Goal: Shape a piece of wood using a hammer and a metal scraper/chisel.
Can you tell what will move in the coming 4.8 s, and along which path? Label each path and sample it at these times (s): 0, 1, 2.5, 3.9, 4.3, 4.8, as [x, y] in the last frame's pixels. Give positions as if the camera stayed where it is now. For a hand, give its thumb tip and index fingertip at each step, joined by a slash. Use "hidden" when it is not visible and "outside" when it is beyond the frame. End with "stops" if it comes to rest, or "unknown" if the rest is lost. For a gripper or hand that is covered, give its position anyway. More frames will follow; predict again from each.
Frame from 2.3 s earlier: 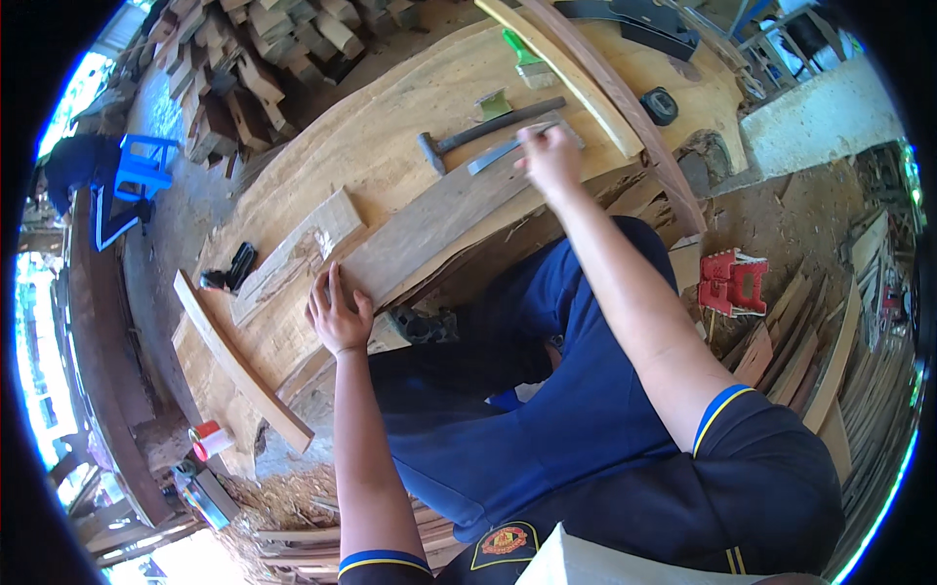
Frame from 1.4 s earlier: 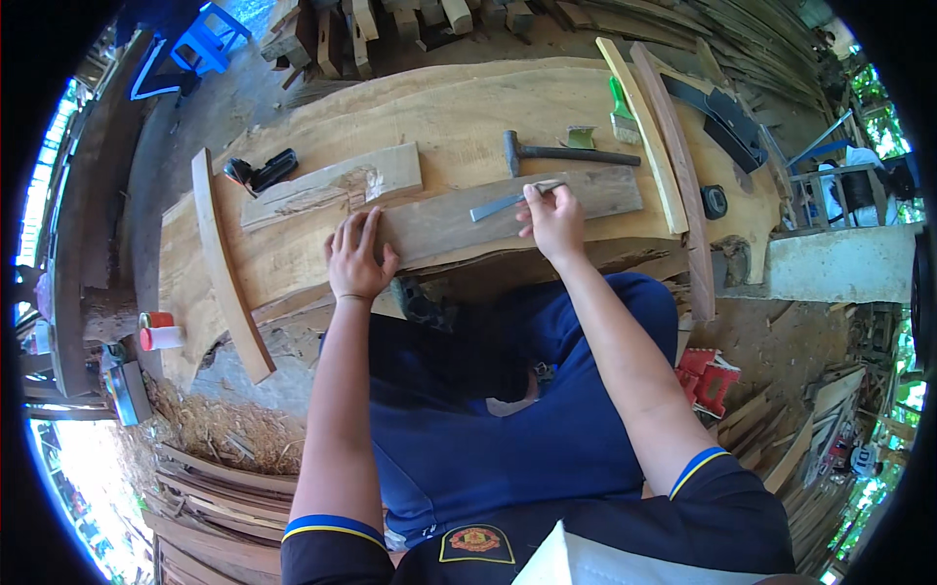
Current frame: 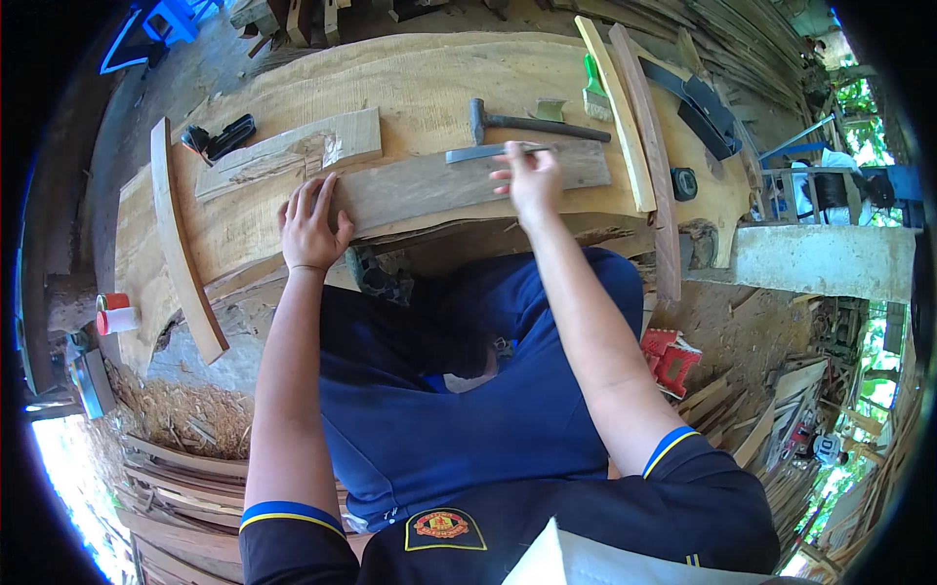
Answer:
flat metal chisel: [495, 151] [497, 155] [536, 183] [444, 188] [412, 207] [514, 167]
right hand: [517, 142]/[516, 149] [508, 145]/[508, 155] [548, 171]/[546, 181] [460, 174]/[470, 180] [424, 193]/[433, 198] [523, 157]/[532, 151]

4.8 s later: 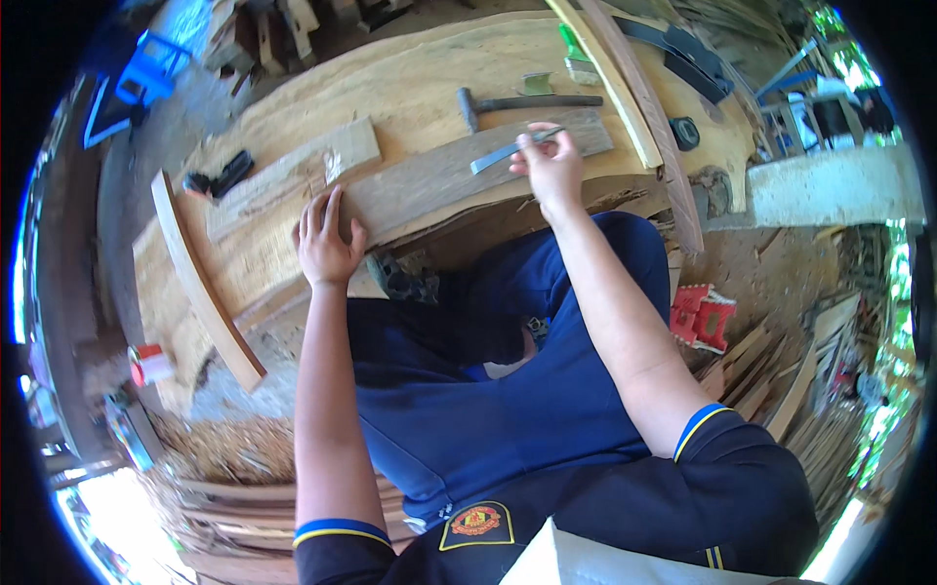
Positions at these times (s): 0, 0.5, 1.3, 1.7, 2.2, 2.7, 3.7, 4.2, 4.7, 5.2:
flat metal chisel: [515, 148] [607, 139] [657, 144] [667, 116] [587, 128] [581, 152] [511, 170] [503, 168] [491, 181] [493, 191]
long grey-brown wooden plank: [466, 173] [462, 161] [546, 140] [541, 152] [526, 154] stops
right hand: [522, 136]/[529, 129] [622, 123]/[614, 131] [678, 123]/[664, 127] [668, 105]/[662, 112] [575, 131]/[584, 132] [589, 141]/[595, 134] [519, 156]/[533, 153] [509, 159]/[525, 153] [503, 168]/[519, 160] [501, 177]/[517, 169]

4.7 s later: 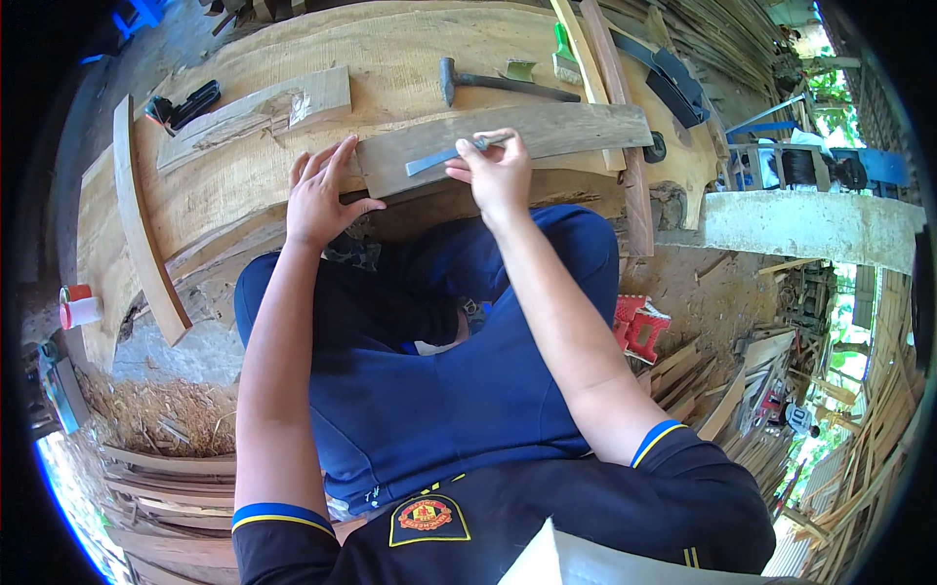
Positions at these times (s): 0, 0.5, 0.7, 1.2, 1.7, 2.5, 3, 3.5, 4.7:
flat metal chisel: [455, 152] [455, 162] [436, 164] [419, 162] [522, 135] [478, 129] [479, 116] [468, 109] [464, 110]
right hand: [471, 141]/[488, 137] [467, 149]/[484, 144] [448, 152]/[467, 144] [430, 152]/[448, 144] [544, 124]/[558, 124] [498, 118]/[511, 118] [492, 107]/[505, 108] [480, 98]/[493, 99] [480, 99]/[489, 101]

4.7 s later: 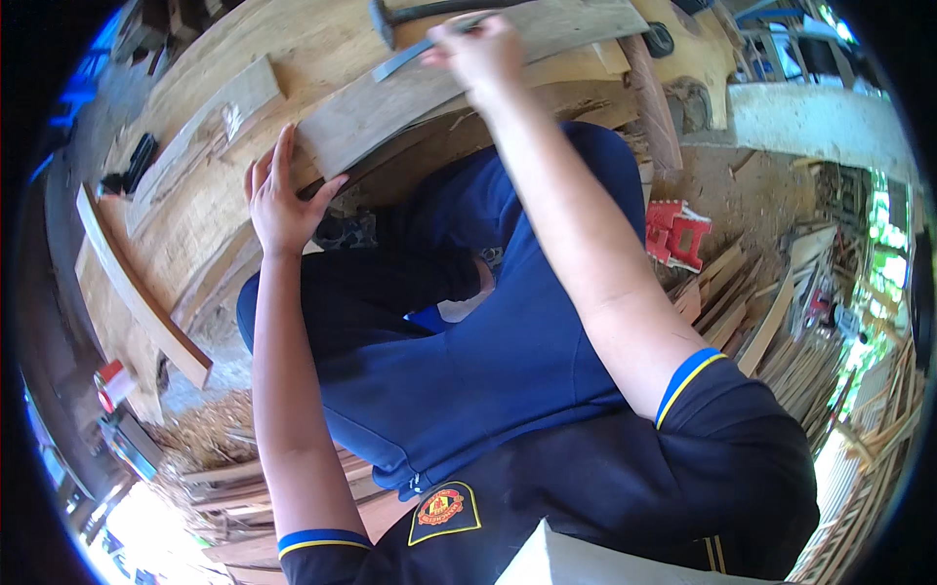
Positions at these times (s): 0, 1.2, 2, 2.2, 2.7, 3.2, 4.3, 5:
flat metal chisel: [425, 47] [345, 72] [329, 76] [330, 116] [414, 8] [539, 40] [464, 64] [395, 97]
long grey-brown wooden plank: [457, 61] [478, 57] [476, 51] [471, 59] [477, 54] [467, 58] [471, 59] [467, 52]
left hand: [349, 172]/[290, 120] [363, 164]/[301, 111] [364, 160]/[302, 108] [362, 162]/[300, 111] [367, 158]/[304, 104] [356, 170]/[301, 114] stops
right hand: [439, 29]/[451, 28] [336, 36]/[341, 25] [310, 54]/[312, 46] [308, 84]/[309, 76] outside [563, 24]/[563, 22] [475, 45]/[477, 45] [413, 74]/[422, 71]

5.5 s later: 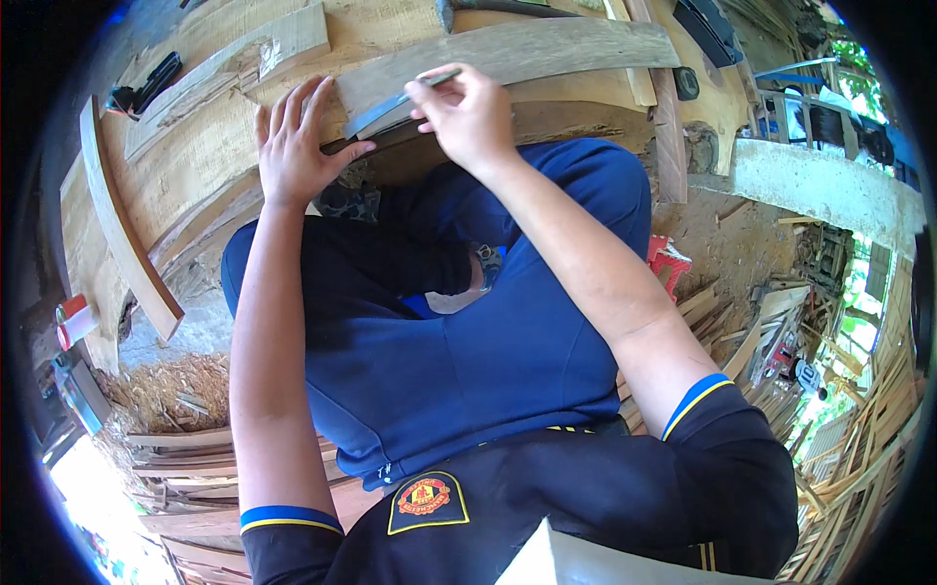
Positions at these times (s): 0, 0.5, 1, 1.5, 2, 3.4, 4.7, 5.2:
flat metal chisel: [398, 101] [410, 114] [448, 71] [516, 50] [500, 44] [402, 81] [445, 29] [420, 41]
long grey-brown wooden plank: [504, 53] [525, 58] [518, 53] [518, 53] [518, 53] [514, 51] [457, 65] [464, 67]
left hand: [369, 136]/[328, 76] [364, 156]/[328, 88] [245, 153]/[244, 179] [202, 164]/[223, 159] [206, 188]/[233, 182] [370, 135]/[329, 69] [343, 138]/[304, 77] [355, 132]/[318, 70]
right hand: [416, 81]/[426, 79] [427, 87]/[434, 93] [451, 65]/[468, 60] [525, 41]/[524, 49] [515, 33]/[512, 41] [419, 65]/[425, 72] [494, 9]/[492, 24] [434, 25]/[440, 38]

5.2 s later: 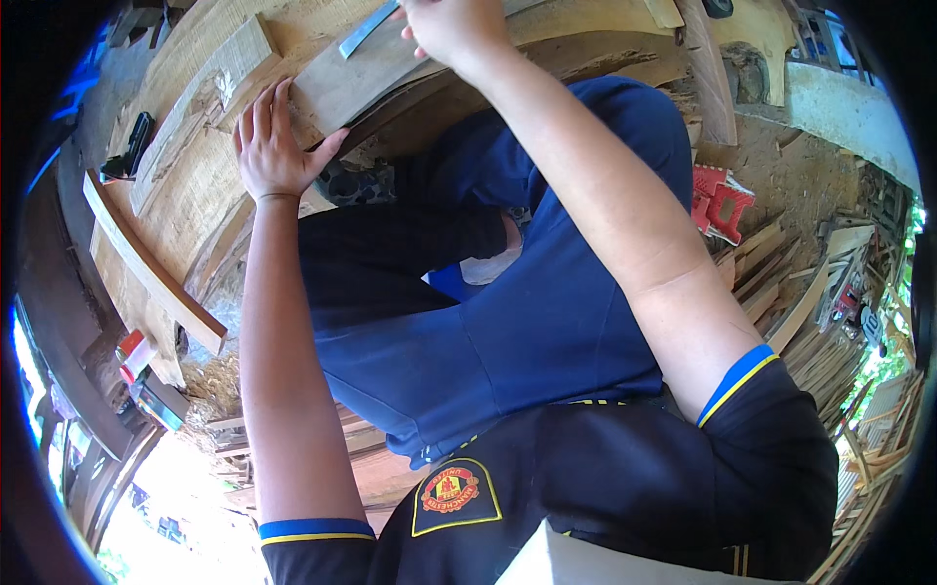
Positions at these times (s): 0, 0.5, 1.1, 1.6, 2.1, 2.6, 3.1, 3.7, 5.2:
flat metal chisel: [384, 15] [358, 67] outside [600, 3] [573, 6] outside [579, 16] [559, 9] [543, 42]
long grey-brown wooden plank: [448, 23] [465, 15] outside [418, 16] outside [349, 15] [367, 25] [320, 56] [320, 56]
left hand: [349, 123]/[290, 78] [358, 119]/[300, 71] [332, 125]/[280, 82] [235, 169]/[218, 150] [214, 132]/[229, 94] [177, 202]/[187, 163] [237, 165]/[220, 128] [272, 202]/[225, 183] [427, 200]/[407, 193]
right hand: outside/[405, 4] [354, 58]/[373, 60] outside outside outside outside [588, 0]/[583, 6] outside/[571, 0] [558, 11]/[550, 20]

